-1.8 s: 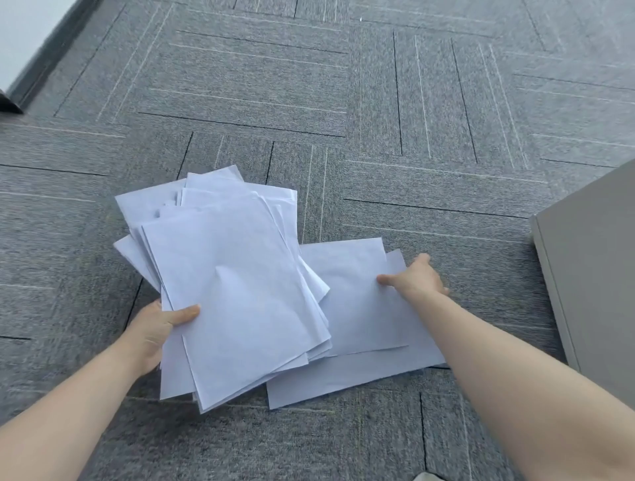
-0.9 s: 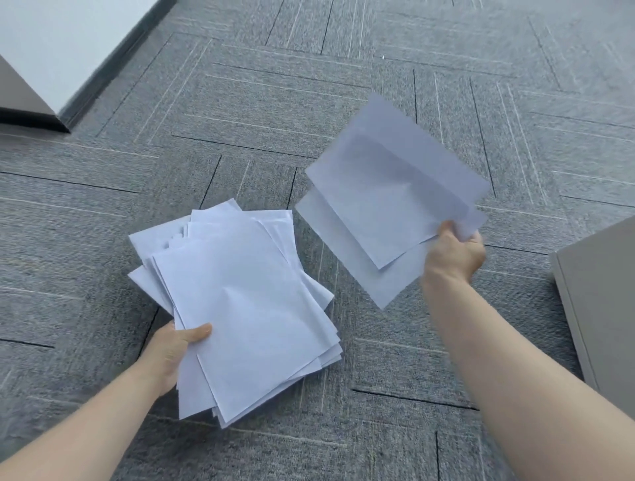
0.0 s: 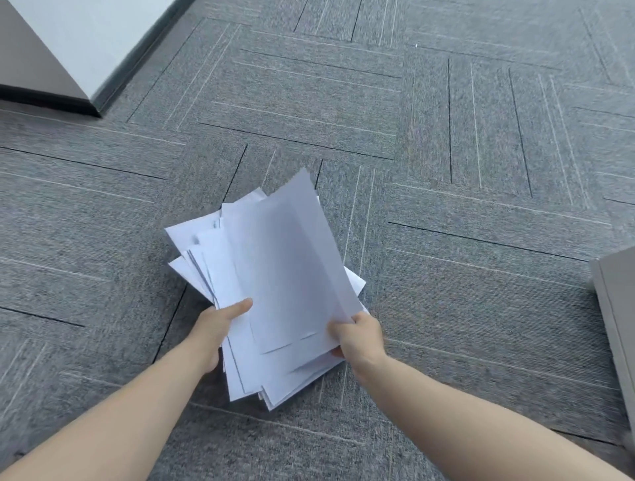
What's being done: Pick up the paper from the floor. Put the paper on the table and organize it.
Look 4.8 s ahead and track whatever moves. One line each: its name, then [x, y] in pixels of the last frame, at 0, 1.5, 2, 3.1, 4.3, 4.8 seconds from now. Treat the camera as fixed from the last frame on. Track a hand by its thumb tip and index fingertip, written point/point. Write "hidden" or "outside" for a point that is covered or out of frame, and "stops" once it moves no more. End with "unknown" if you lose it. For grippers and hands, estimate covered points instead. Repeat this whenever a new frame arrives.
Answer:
stack of white paper: [253, 307] [434, 28] hidden hidden hidden hidden
left hand: [254, 301]/[253, 302] [333, 103]/[322, 74] unknown
right hand: [331, 329]/[333, 329] [565, 49]/[562, 10] unknown

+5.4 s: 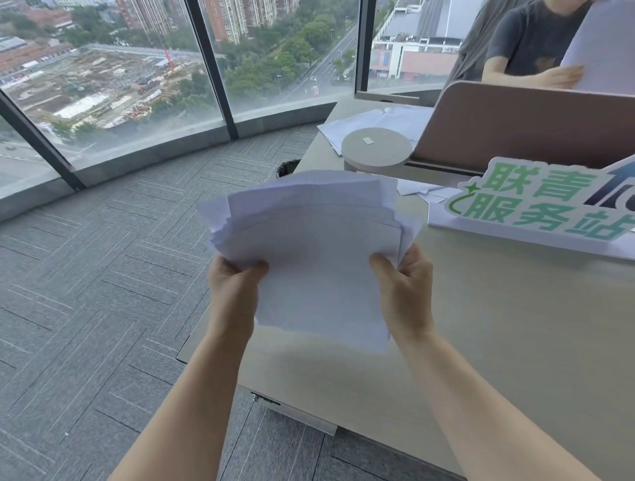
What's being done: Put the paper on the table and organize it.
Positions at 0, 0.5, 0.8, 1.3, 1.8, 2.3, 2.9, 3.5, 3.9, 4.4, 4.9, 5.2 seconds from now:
stack of white paper: [317, 260] [324, 270] [329, 266] [364, 261] [383, 296] [383, 298] [382, 300] [397, 289] stops
left hand: [268, 268]/[258, 250] [291, 293]/[284, 275] [295, 295]/[294, 295] [321, 242]/[326, 247] [351, 276]/[357, 281] [350, 277]/[355, 266] [320, 292]/[317, 274] [329, 265]/[320, 257] [322, 247]/[318, 251] [321, 248]/[317, 242] stops
right hand: [374, 263]/[371, 254] [372, 281]/[370, 273] [368, 290]/[362, 287] [440, 269]/[499, 233] [443, 306]/[443, 297] [444, 307]/[446, 306] [446, 310]/[447, 297] [483, 285]/[485, 275] [489, 256]/[498, 289] [499, 270]/[486, 268] [492, 264]/[478, 272] [492, 262]/[479, 266]

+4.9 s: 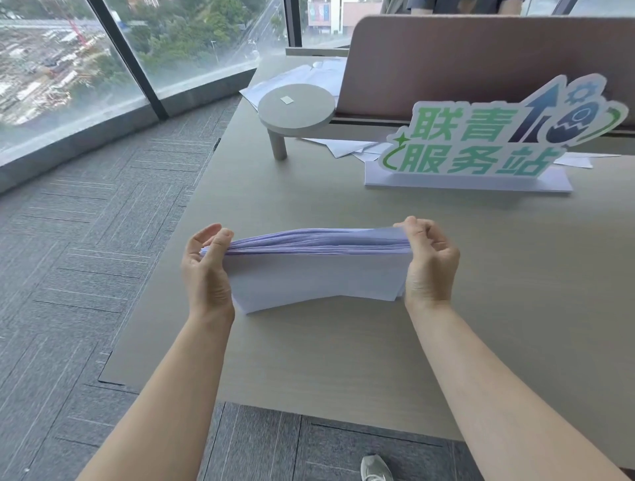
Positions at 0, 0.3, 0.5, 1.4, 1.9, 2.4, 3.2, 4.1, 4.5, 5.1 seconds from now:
stack of white paper: [317, 268] [317, 267] [317, 266] [314, 259] [313, 264] [316, 281] [324, 262] [318, 259] [318, 260] [321, 256]
left hand: [229, 231]/[223, 224] [225, 229]/[223, 225] [226, 229]/[223, 224] [227, 229]/[224, 222] [231, 239]/[229, 233] [261, 264]/[253, 245] [262, 274]/[261, 261] [225, 215]/[224, 216] [233, 221]/[232, 222] [264, 251]/[227, 219]
right hand: [411, 220]/[399, 231] [411, 218]/[399, 224] [416, 227]/[406, 215] [406, 226]/[400, 220] [414, 224]/[398, 219] [377, 251]/[390, 230] [378, 259]/[383, 248] [414, 220]/[399, 222] [411, 225]/[402, 215] [383, 251]/[384, 242]

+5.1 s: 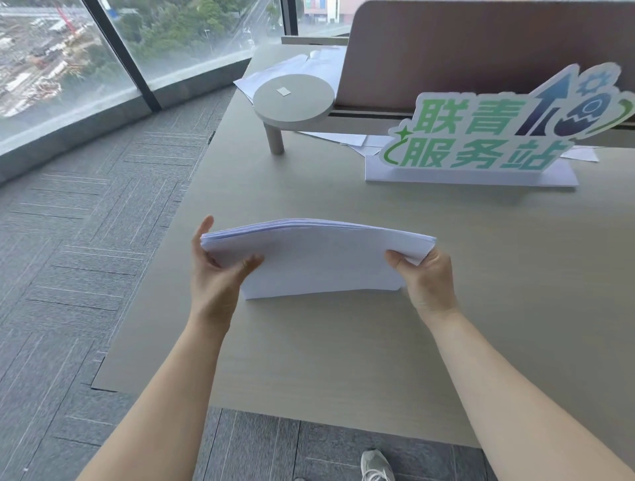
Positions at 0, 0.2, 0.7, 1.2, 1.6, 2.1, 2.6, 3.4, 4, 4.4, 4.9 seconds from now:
stack of white paper: [321, 258] [325, 250] [350, 257] [349, 251] [351, 256] [350, 257] [355, 267] [433, 246] [438, 244] [436, 242] [437, 236]
left hand: [261, 253]/[221, 220] [256, 258]/[250, 246] [289, 274]/[286, 260] [286, 292]/[285, 271] [285, 290]/[282, 272] [284, 274]/[282, 249] [290, 265]/[286, 256] [364, 245]/[362, 228] [364, 246]/[355, 229] [362, 245]/[350, 226] [357, 240]/[358, 218]
right hand: [386, 252]/[387, 243] [394, 246]/[394, 235] [424, 274]/[419, 263] [419, 294]/[416, 281] [420, 290]/[419, 280] [419, 275]/[413, 264] [430, 274]/[426, 272] [512, 252]/[511, 242] [552, 215]/[537, 221] [558, 217]/[545, 210] [538, 222]/[543, 225]

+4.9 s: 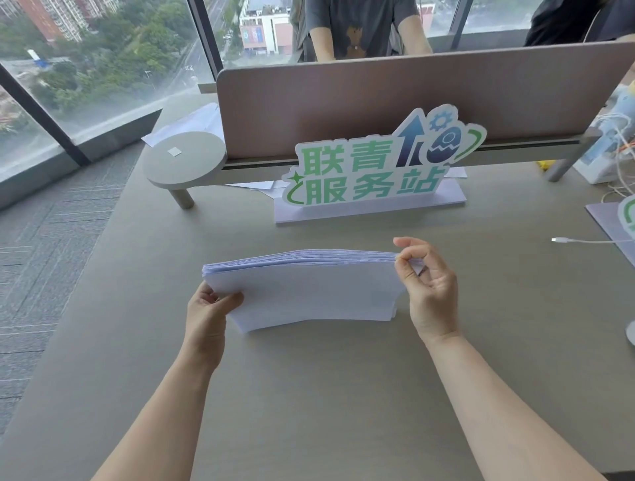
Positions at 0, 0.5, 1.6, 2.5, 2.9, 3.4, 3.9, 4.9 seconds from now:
stack of white paper: [313, 288] [311, 288] [327, 270] [351, 254] [353, 260] [357, 282] [368, 282] [369, 278]
left hand: [243, 301]/[240, 280] [249, 298]/[248, 277] [274, 271]/[270, 258] [342, 304]/[331, 286] [331, 306]/[323, 285] [342, 321]/[333, 302] [324, 302]/[332, 307] [323, 311]/[337, 290]
right hand: [396, 261]/[398, 265] [389, 268]/[380, 241] [404, 255]/[394, 244] [428, 280]/[437, 269] [416, 313]/[410, 310] [429, 311]/[422, 320] [431, 313]/[423, 319] [432, 303]/[427, 283]

